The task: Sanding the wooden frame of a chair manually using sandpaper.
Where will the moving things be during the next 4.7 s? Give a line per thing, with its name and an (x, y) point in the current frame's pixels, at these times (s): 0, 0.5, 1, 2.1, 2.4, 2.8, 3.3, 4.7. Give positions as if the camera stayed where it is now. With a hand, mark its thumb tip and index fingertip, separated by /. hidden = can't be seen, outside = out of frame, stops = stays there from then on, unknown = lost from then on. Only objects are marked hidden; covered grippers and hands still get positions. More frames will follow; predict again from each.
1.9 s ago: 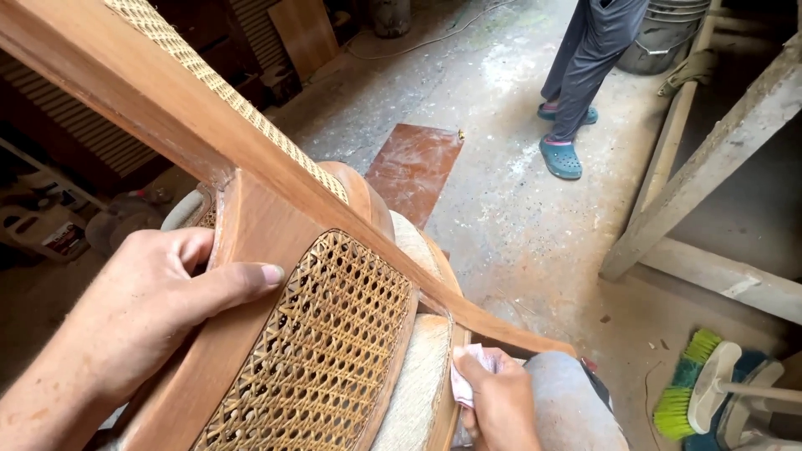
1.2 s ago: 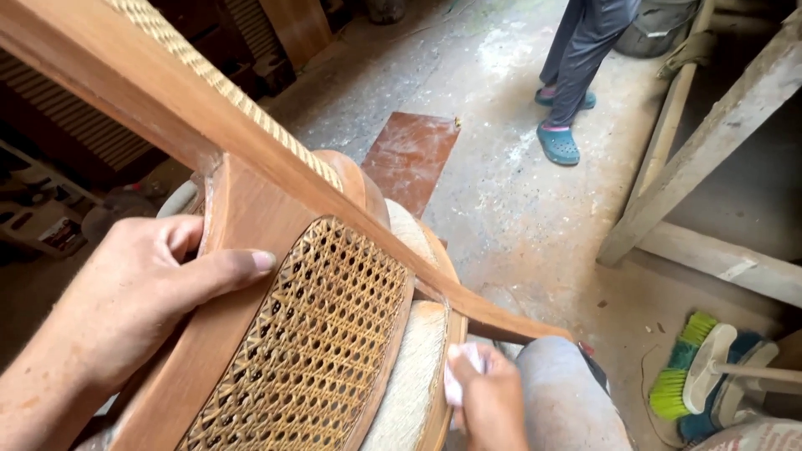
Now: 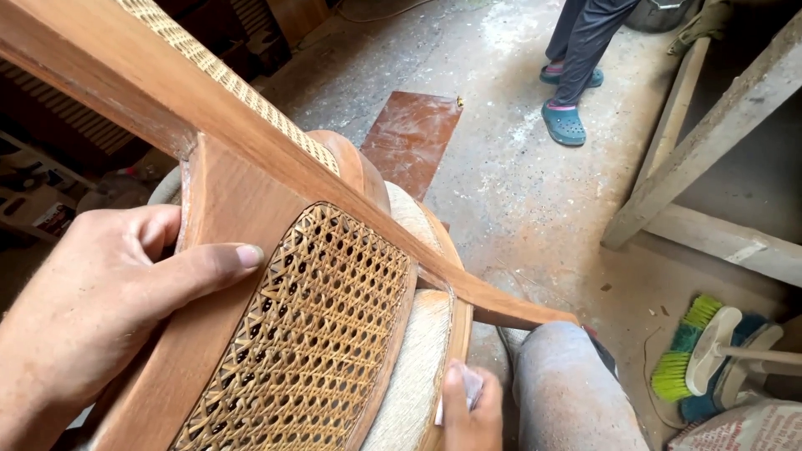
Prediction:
folded pale pink sandpaper: (462, 390) (477, 345) (472, 341) (476, 324) (471, 336) (472, 330) (509, 359) (484, 309)
left hand: (256, 255)/(250, 274) (267, 249)/(238, 280) (259, 248)/(245, 274) (251, 251)/(255, 266) (252, 254)/(254, 272) (258, 253)/(259, 268) (260, 252)/(227, 284) (269, 251)/(176, 285)
right hand: (455, 362)/(462, 367) (463, 321)/(466, 326) (456, 334)/(464, 345) (463, 306)/(463, 301) (460, 298)/(461, 304) (463, 291)/(466, 304) (490, 347)/(494, 334) (479, 301)/(483, 311)

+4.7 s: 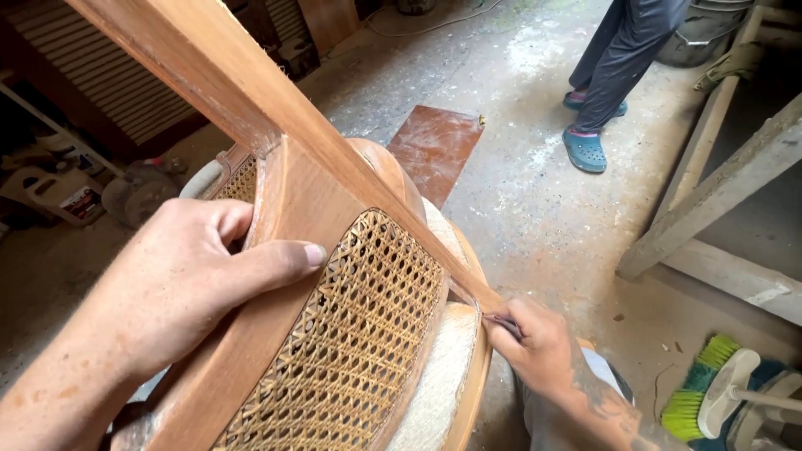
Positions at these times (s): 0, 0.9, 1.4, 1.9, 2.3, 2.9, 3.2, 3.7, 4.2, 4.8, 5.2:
folded pale pink sandpaper: (504, 326) (499, 357) (493, 379) (496, 354) (493, 390) (496, 371) (496, 365) (501, 367) (491, 384) (499, 350) (493, 387)
left hand: (318, 249)/(232, 275) (297, 247)/(286, 270) (295, 250)/(289, 268) (294, 250)/(286, 274) (297, 251)/(282, 278) (297, 254)/(285, 281) (300, 250)/(283, 282) (302, 242)/(288, 274) (305, 238)/(285, 277) (304, 246)/(286, 279) (302, 251)/(291, 282)
right hand: (499, 317)/(502, 327) (490, 322)/(492, 331) (486, 342)/(486, 343) (485, 352)/(482, 351) (484, 361)/(481, 360) (486, 346)/(483, 353) (486, 346)/(485, 349) (487, 336)/(492, 342) (483, 353)/(486, 357) (491, 334)/(490, 337) (485, 356)/(480, 365)

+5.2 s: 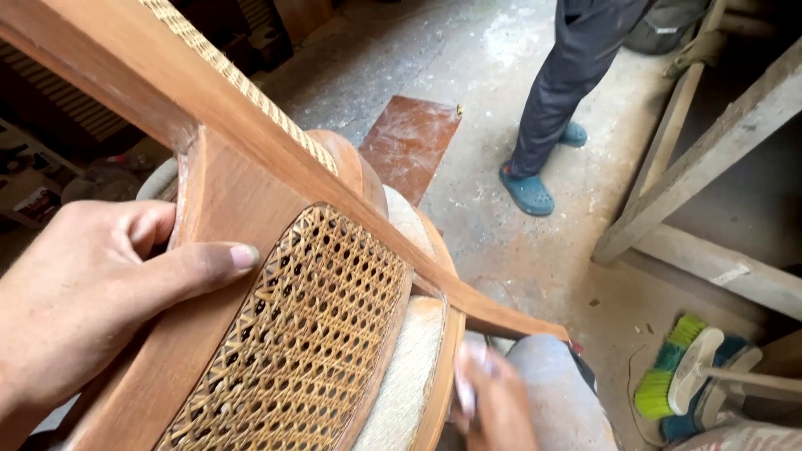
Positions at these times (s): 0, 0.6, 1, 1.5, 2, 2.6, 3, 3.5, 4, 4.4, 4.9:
folded pale pink sandpaper: (467, 378) (496, 344) (469, 315) (483, 323) (487, 316) (467, 311) (497, 382) (467, 357) (491, 393) (468, 363) (483, 378)
left hand: (249, 249)/(239, 283) (255, 250)/(177, 288) (263, 250)/(166, 287) (262, 250)/(161, 287) (263, 250)/(154, 286) (262, 251)/(150, 285) (242, 249)/(222, 282) (241, 248)/(244, 272) (240, 249)/(236, 276) (238, 248)/(247, 267) (239, 251)/(240, 268)
right hand: (459, 348)/(454, 356) (484, 339)/(489, 330) (480, 309)/(469, 306) (486, 315)/(483, 315) (482, 312)/(479, 310) (476, 309)/(473, 310) (481, 325)/(469, 326) (459, 313)/(457, 309) (493, 339)/(477, 340) (467, 314)/(459, 315) (472, 384)/(490, 345)

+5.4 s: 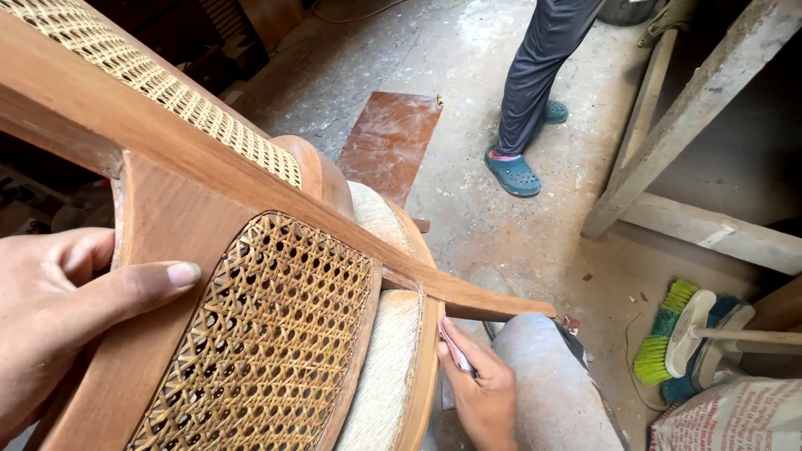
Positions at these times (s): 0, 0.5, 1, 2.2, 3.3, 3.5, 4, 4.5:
folded pale pink sandpaper: (456, 351) (446, 353) (448, 332) (452, 329) (448, 363) (450, 334) (441, 383) (453, 327)
left hand: (192, 269)/(186, 286) (191, 270)/(200, 278) (192, 269)/(192, 281) (185, 274)/(192, 281) (193, 262)/(200, 272) (193, 267)/(195, 280) (189, 266)/(190, 279) (194, 265)/(197, 279)
right hand: (438, 353)/(446, 323) (439, 353)/(446, 317) (442, 340)/(445, 307) (450, 345)/(445, 307) (448, 333)/(449, 295) (445, 333)/(446, 300) (440, 368)/(441, 336) (449, 337)/(448, 302)

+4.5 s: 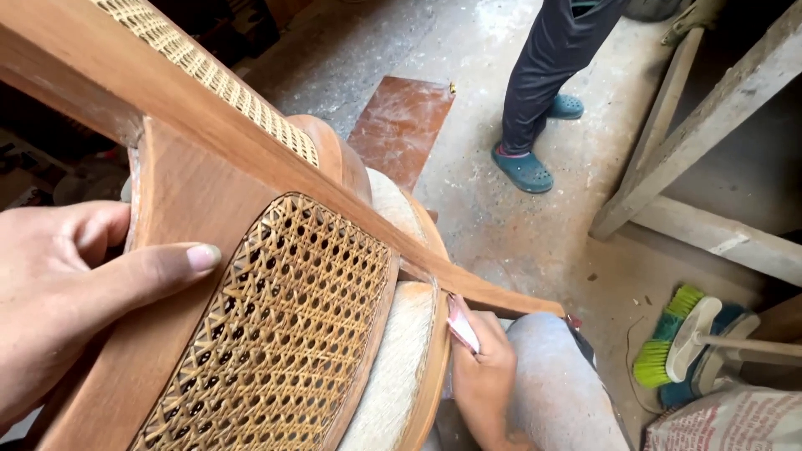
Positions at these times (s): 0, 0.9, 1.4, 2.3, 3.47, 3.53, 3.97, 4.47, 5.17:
wooden cane armchair: (296, 288) (297, 293) (298, 295) (298, 293) (297, 293) (297, 297) (300, 304) (153, 331) (108, 258)
folded pale pink sandpaper: (461, 326) (460, 367) (464, 348) (460, 327) (462, 322) (463, 329) hidden hidden (316, 297)
left hand: (208, 250)/(210, 264) (210, 258)/(195, 293) (212, 248)/(197, 287) (214, 252)/(210, 276) (215, 254)/(205, 280) (216, 253)/(207, 279) (200, 301)/(139, 267) (62, 190)/outside (28, 95)/outside
right hand: (457, 335)/(457, 300) (456, 397)/(452, 355) (453, 354)/(451, 318) (459, 340)/(455, 305) (451, 329)/(444, 317) (458, 331)/(456, 299) unknown

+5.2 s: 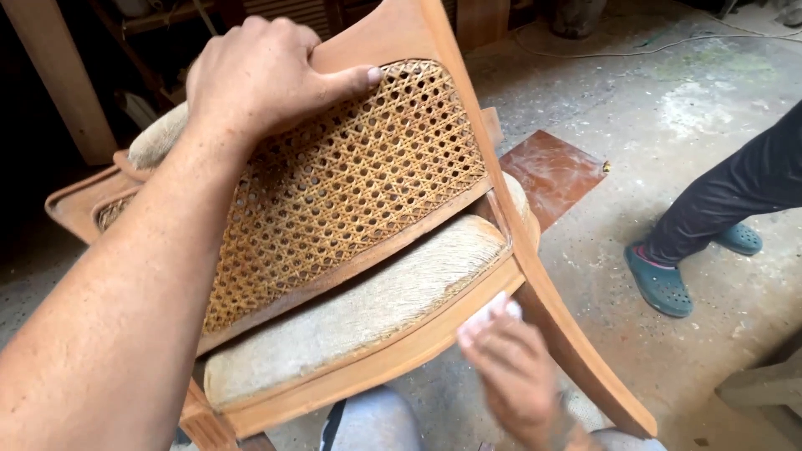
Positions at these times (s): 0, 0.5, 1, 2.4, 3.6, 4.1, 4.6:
folded pale pink sandpaper: (489, 317) (466, 336) (481, 324) (439, 338) (488, 312) (425, 344) (443, 333)
left hand: (382, 71)/(307, 81) (385, 67)/(314, 81) (379, 47)/(314, 81) (330, 9)/(300, 74) outside/(281, 64) outside/(283, 50) outside/(290, 63)
right hand: (473, 352)/(467, 339) (435, 369)/(431, 359) (457, 356)/(446, 345) (427, 378)/(415, 359) (457, 350)/(455, 335) (417, 391)/(398, 364) (425, 379)/(415, 364)

